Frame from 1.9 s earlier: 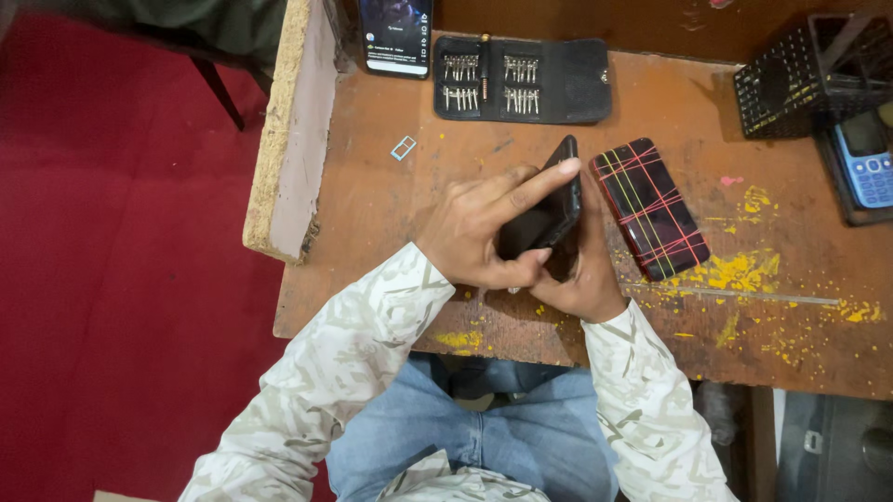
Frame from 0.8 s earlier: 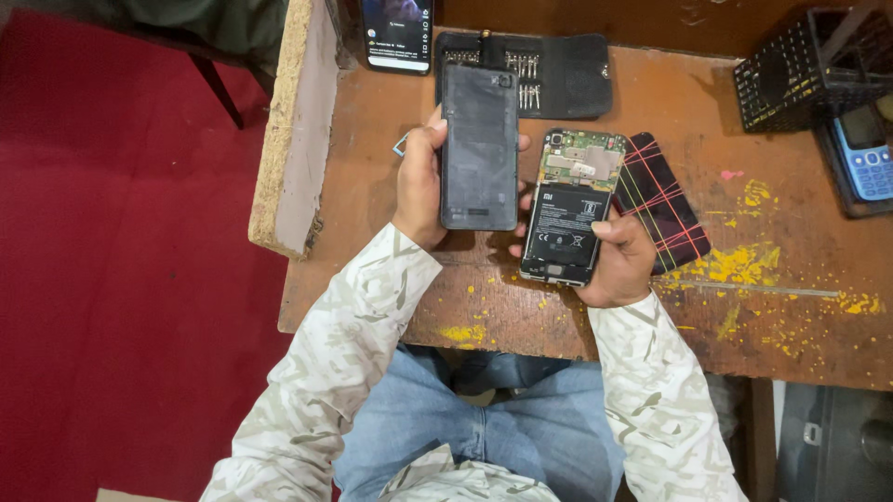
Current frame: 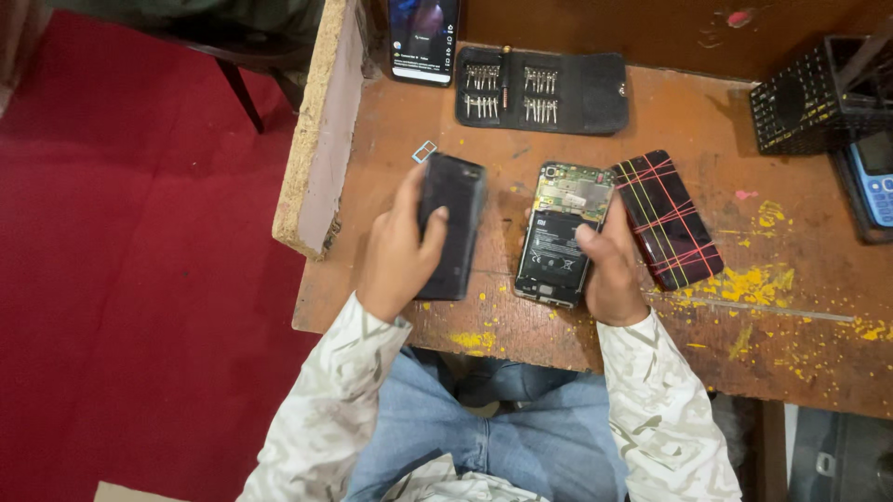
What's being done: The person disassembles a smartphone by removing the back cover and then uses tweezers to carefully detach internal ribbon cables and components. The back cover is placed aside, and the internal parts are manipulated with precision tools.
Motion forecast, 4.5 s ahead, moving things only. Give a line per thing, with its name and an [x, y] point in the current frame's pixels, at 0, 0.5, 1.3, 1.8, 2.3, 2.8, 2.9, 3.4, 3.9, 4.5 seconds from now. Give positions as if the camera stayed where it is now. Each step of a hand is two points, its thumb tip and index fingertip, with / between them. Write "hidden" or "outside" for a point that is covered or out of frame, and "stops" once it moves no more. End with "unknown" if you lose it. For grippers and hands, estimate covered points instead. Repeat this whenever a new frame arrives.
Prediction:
opened smartphone with exposed battery: [564, 234] [528, 255] [532, 268] [532, 268] [524, 286] [520, 289] [519, 288] [519, 276] stops
black phone back cover: [446, 227] [409, 221] [450, 236] [454, 242] [437, 224] [421, 216] stops
light blue SIM tray: [423, 151] [423, 151] [432, 151] [391, 166] stops
left hand: [437, 212]/[419, 162] [396, 217]/[381, 181] [430, 192]/[438, 157] [425, 220]/[416, 183] [459, 281]/[446, 235] [508, 355]/[496, 267] [509, 351]/[502, 264] [494, 339]/[482, 249] [497, 321]/[478, 248] [495, 236]/[497, 230]
right hand: [584, 232]/[580, 175] [535, 233]/[560, 196] [599, 443]/[603, 386] [605, 383]/[623, 329] [553, 303]/[541, 253] [543, 313]/[559, 248] [544, 301]/[562, 241] [583, 248]/[578, 235] [575, 249]/[571, 234] [570, 251]/[568, 237]

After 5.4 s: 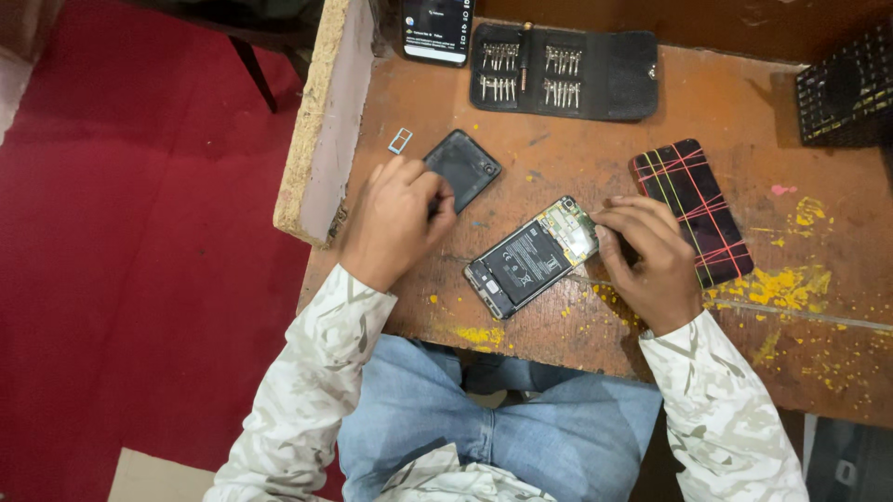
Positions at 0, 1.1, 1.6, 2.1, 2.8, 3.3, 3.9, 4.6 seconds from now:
black phone back cover: [435, 192] [398, 162] [400, 172] stops
left hand: [447, 203]/[439, 199] [424, 187]/[417, 182] [468, 277]/[449, 226] [504, 326]/[477, 249] [504, 325]/[471, 263] [502, 321]/[475, 257] [500, 322]/[473, 264] [499, 321]/[474, 267]
right hand: [600, 228]/[599, 217] [576, 253]/[588, 227] [607, 225]/[604, 203] [626, 231]/[602, 201] [611, 223]/[604, 198] [615, 227]/[660, 173] [613, 232]/[625, 192] unknown

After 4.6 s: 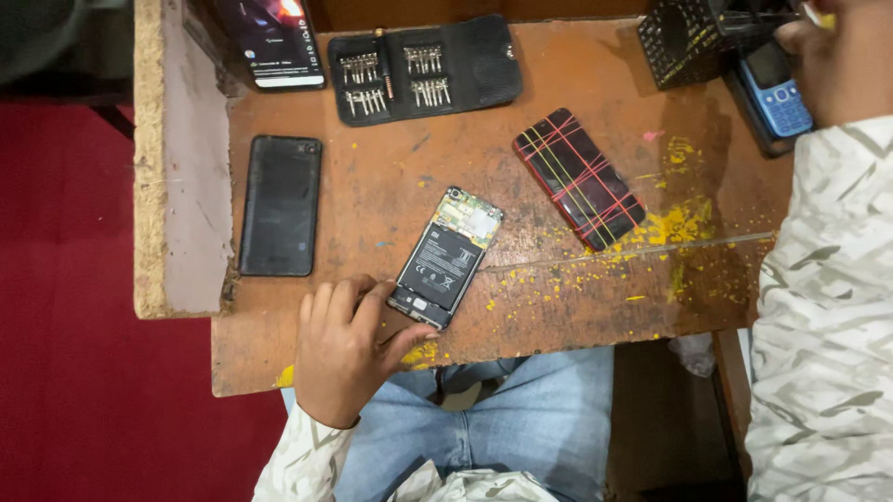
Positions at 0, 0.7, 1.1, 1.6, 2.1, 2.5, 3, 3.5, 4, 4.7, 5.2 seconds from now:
black perforated tool holder: [705, 33] [720, 49] [698, 90] [634, 138] [527, 232] [514, 236] [512, 238] [502, 233] [505, 228] [506, 223] [515, 231]
metal tweezers: hidden hidden [712, 110] [653, 191] [555, 272] [532, 269] [537, 274] [534, 269] [539, 263] [585, 248] [613, 132]
left hand: [430, 333]/[388, 285] [431, 332]/[389, 284] [433, 333]/[393, 291] [432, 337]/[402, 291] [552, 341]/[476, 236] [540, 317]/[477, 230] [551, 320]/[495, 231] [551, 320]/[493, 212] [554, 317]/[494, 200] [557, 303]/[499, 198] [549, 301]/[476, 211]

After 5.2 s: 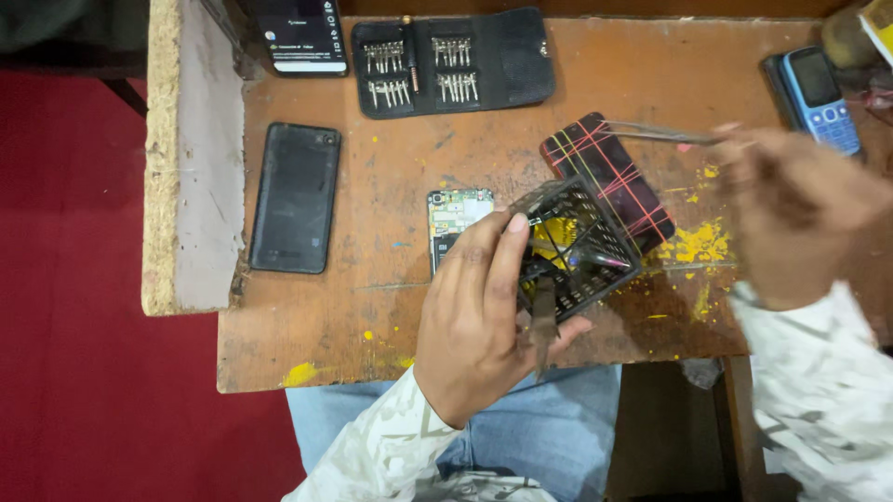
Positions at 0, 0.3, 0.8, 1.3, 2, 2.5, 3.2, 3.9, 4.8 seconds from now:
black perforated tool holder: [569, 251] [561, 256] [569, 252] [565, 254] [569, 261] [566, 266] [561, 271] [574, 267] [564, 272]
metal tweezers: [670, 135] [555, 154] [527, 174] stops
left hand: [584, 320]/[515, 219] [575, 323]/[498, 232] [586, 329]/[519, 233] [601, 332]/[528, 236] [592, 341]/[516, 250] [574, 362]/[561, 327] [571, 357]/[571, 308] [579, 392]/[561, 326] [618, 402]/[571, 267]
right hand: [723, 158]/[725, 137] [612, 209]/[597, 180] [628, 264]/[591, 215] [595, 254]/[594, 211] [636, 284]/[622, 248] [600, 274]/[635, 263] [602, 266]/[624, 254] [615, 250]/[634, 234] [543, 328]/[603, 267]

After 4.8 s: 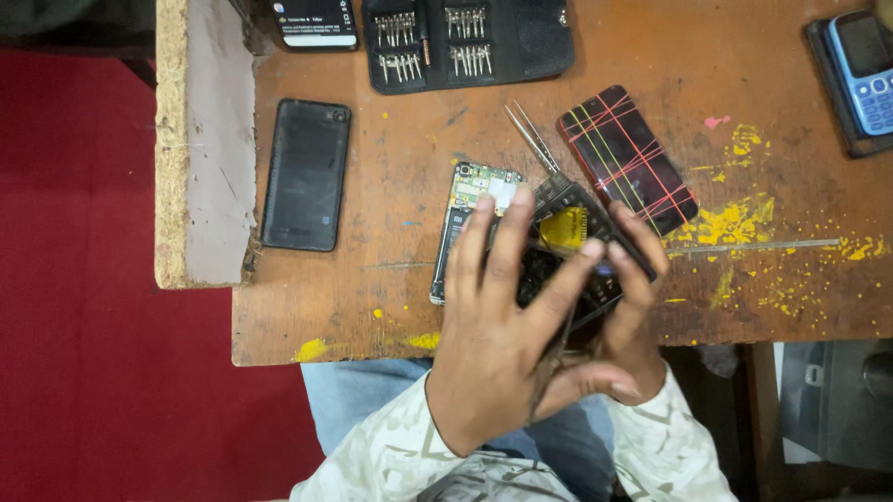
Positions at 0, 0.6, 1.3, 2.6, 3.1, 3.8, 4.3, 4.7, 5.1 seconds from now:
black perforated tool holder: [576, 254] [575, 257] [602, 238] [607, 145] [621, 169] [787, 44] [776, 36] [783, 36] [783, 36]
small narrow phone component: hidden hidden hidden hidden [541, 188] [440, 203] [434, 189] [444, 152] [491, 162]
left hand: [627, 387]/[583, 248] [477, 413]/[488, 247] [502, 452]/[566, 297] [499, 187]/[545, 166] [537, 185]/[546, 161] [411, 207]/[414, 182] [409, 208]/[405, 170] [411, 164]/[420, 140] [461, 155]/[477, 139]
right hand: [553, 311]/[617, 249] [528, 314]/[618, 254] [601, 281]/[635, 254] [601, 189]/[605, 194] [626, 191]/[649, 162] outside [810, 13]/outside [770, 135]/[808, 112] [517, 186]/[527, 152]

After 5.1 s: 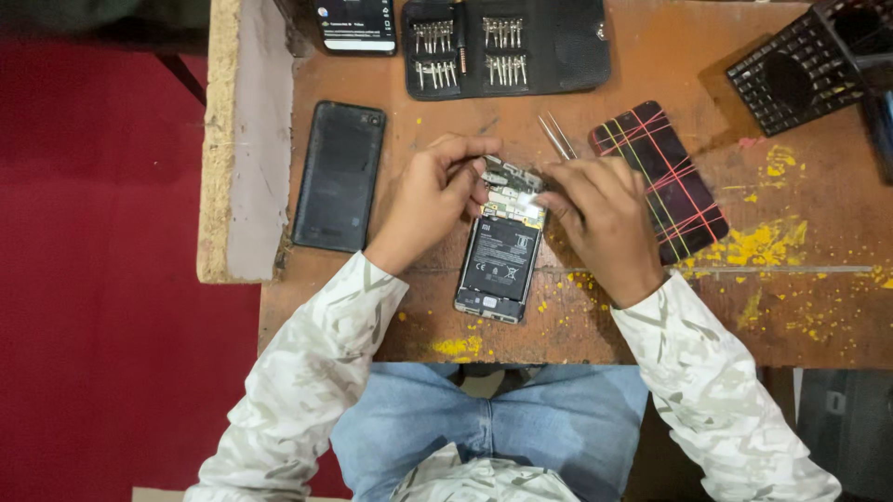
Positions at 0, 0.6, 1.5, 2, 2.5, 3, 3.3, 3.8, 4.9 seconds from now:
small narrow phone component: [511, 174] [518, 189] [517, 192] [526, 179] [526, 180] [529, 181] [526, 180] [531, 181] [523, 179]
left hand: [482, 166]/[498, 151] [497, 219]/[494, 171] [498, 211]/[497, 181] [504, 196]/[504, 155] [484, 176]/[500, 158] [484, 176]/[499, 158] [485, 175]/[500, 160] [498, 177]/[501, 167] [508, 193]/[504, 162]
right hand: [536, 200]/[548, 167] [552, 209]/[547, 174] [552, 196]/[556, 180] [557, 186]/[565, 182] [562, 191]/[557, 177] [569, 193]/[561, 178] [575, 199]/[553, 186] [585, 188]/[563, 178] [552, 198]/[560, 181]

